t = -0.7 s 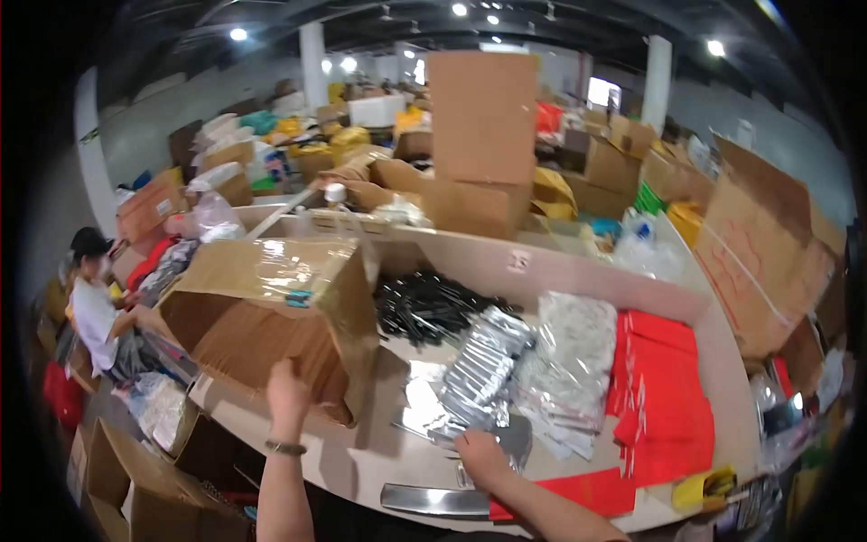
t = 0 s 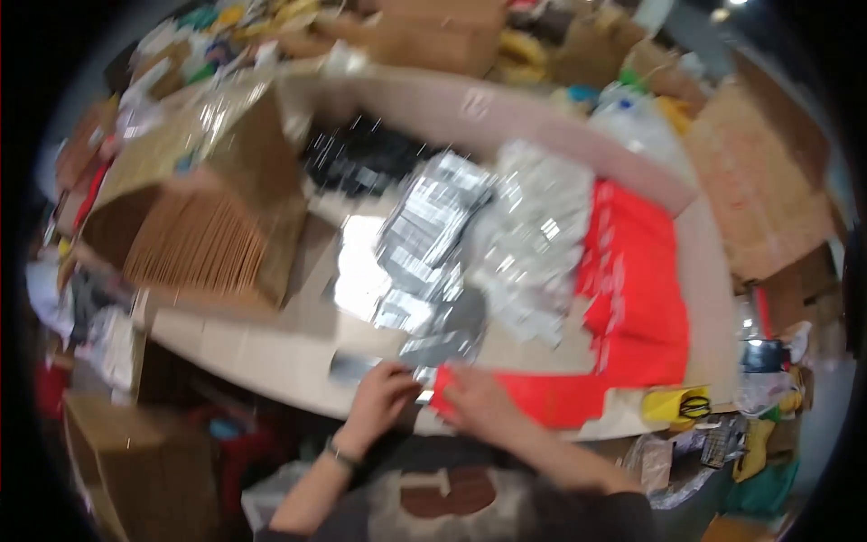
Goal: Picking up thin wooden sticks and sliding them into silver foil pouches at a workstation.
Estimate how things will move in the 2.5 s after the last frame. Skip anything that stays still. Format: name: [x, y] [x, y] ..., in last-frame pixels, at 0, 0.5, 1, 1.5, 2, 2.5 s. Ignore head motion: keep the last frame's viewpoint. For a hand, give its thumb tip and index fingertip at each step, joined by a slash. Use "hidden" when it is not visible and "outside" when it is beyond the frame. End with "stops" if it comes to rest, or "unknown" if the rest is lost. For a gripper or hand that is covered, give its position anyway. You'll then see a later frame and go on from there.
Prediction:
shiny curved metal guide: [383, 373] [385, 384] [497, 398] [430, 334] [430, 391] [389, 391]
long red pouch: [523, 397] [518, 380] [547, 380] [540, 386] [538, 391] [503, 390]
left hand: [403, 389]/[402, 379] [397, 402]/[390, 365] [463, 437]/[470, 402] [427, 386]/[416, 369] [406, 418]/[401, 379] [262, 291]/[258, 277]
right hand: [443, 415]/[450, 392] [441, 395]/[439, 380] [476, 407]/[477, 382] [460, 395]/[483, 385] [463, 392]/[474, 389] [519, 316]/[526, 313]

